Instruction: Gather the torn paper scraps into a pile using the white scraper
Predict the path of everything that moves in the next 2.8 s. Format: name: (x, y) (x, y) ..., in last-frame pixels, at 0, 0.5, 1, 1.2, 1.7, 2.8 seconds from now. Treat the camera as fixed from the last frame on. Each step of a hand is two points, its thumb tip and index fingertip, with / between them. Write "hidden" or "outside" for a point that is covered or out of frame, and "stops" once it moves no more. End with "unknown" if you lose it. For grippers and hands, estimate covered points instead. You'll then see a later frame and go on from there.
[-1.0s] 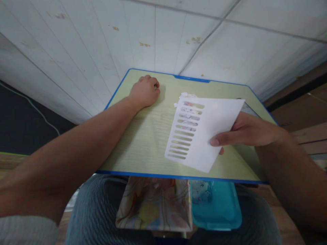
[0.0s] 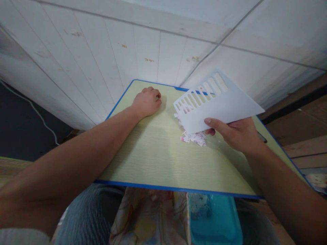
white slotted plastic scraper: (217, 103) (216, 108) (214, 107) (213, 108) (210, 107) (203, 126)
pile of torn paper scraps: (190, 135) (190, 116) (194, 140) (194, 142) (194, 139) (189, 119)
white paper scrap with a mark: hidden (193, 150) (193, 150) (193, 150) (193, 150) (196, 170)
right hand: (199, 119)/(211, 129) (200, 125)/(214, 130) (198, 121)/(210, 134) (197, 124)/(210, 133) (196, 123)/(209, 135) (197, 146)/(205, 142)

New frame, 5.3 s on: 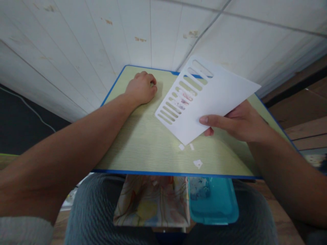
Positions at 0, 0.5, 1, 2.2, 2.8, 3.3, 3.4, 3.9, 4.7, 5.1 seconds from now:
white slotted plastic scraper: (203, 99) (198, 115) (199, 136) (202, 109) (198, 132) (199, 124) (198, 132) (199, 105) (187, 116) (186, 115)
white paper scrap with a mark: (198, 163) (198, 164) (203, 183) hidden hidden hidden hidden hidden hidden hidden
small white paper scrap: (181, 146) hidden hidden (195, 152) (211, 175) (211, 176) (211, 176) hidden hidden hidden
right hand: (193, 125)/(205, 124) (196, 137)/(204, 134) (209, 153)/(205, 145) (199, 131)/(203, 125) (206, 149)/(206, 144) (204, 144)/(206, 138) (207, 149)/(206, 144) (193, 131)/(200, 122) (183, 147)/(194, 138) (180, 143)/(193, 140)

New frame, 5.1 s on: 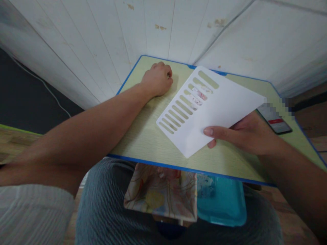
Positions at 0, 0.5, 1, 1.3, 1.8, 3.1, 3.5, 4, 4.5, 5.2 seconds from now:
white slotted plastic scraper: (205, 109) (200, 117) (225, 98) (239, 87) (232, 89) (217, 129) (215, 130) (230, 91) (208, 109) (203, 113)
small pink paper scrap: hidden hidden (194, 128) (194, 128) (192, 138) hidden hidden (193, 137) (187, 157) (185, 166)
small white paper scrap: hidden hidden (192, 125) (192, 125) (190, 135) (216, 175) hidden hidden hidden hidden
right hand: (195, 138)/(209, 136) (195, 146)/(204, 145) unknown

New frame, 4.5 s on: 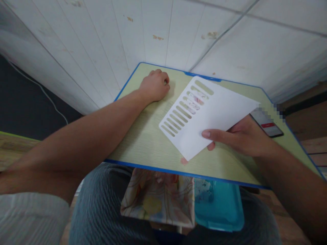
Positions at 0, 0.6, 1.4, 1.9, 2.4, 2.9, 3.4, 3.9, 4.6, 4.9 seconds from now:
white slotted plastic scraper: (203, 115) (198, 119) (227, 89) (223, 92) (208, 110) (202, 115) (214, 105) (258, 117) (232, 85) (226, 81)
small pink paper scrap: (184, 161) (182, 170) hidden hidden hidden hidden hidden hidden hidden hidden
right hand: (195, 136)/(208, 140) (191, 145)/(207, 150) (204, 109)/(212, 114) (203, 108)/(214, 117) (193, 129)/(208, 140) (195, 134)/(198, 137) (203, 126)/(212, 136) (244, 122)/(242, 124) (221, 94)/(219, 101) (223, 87)/(222, 89)

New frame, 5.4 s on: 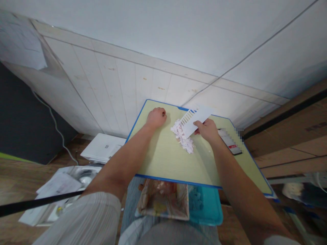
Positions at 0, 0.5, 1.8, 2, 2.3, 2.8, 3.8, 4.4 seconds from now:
white slotted plastic scraper: (195, 120) (184, 118) (197, 130) (191, 130) (214, 129) (228, 142) (226, 146) (227, 147)
pile of torn paper scraps: (182, 135) (182, 139) (191, 148) (189, 148) (194, 138) stops
left hand: (163, 115)/(165, 116) (158, 111)/(163, 109) (159, 112)/(163, 111) (159, 111)/(163, 110) (163, 113)/(165, 112) (164, 117)/(166, 115) (167, 115)/(170, 113) (168, 115)/(171, 114)
right hand: (194, 123)/(193, 126) (182, 123)/(182, 128) (192, 135)/(195, 144) (188, 135)/(190, 142) (210, 134)/(211, 139) (222, 144)/(222, 148) (213, 150)/(212, 160) (214, 153)/(216, 160)

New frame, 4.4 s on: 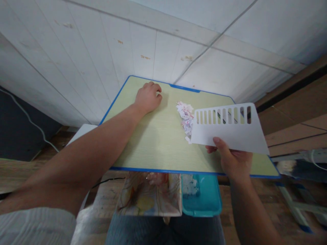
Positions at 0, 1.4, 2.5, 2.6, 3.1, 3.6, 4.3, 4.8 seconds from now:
white slotted plastic scraper: (229, 127) (233, 143) (231, 127) (232, 128) (228, 127) (237, 131) (239, 132) (242, 133)
small white paper scrap: hidden hidden (190, 141) (190, 141) (190, 145) (195, 145) (197, 145) (199, 147)
left hand: (157, 96)/(161, 94) (161, 99)/(163, 96) (168, 107)/(170, 99) stops
right hand: (212, 135)/(215, 144) (225, 151)/(229, 146) (214, 136)/(218, 141) (214, 136)/(219, 141) (211, 136)/(216, 144) (216, 138)/(225, 136) (221, 138)/(227, 138) (223, 140)/(231, 139)

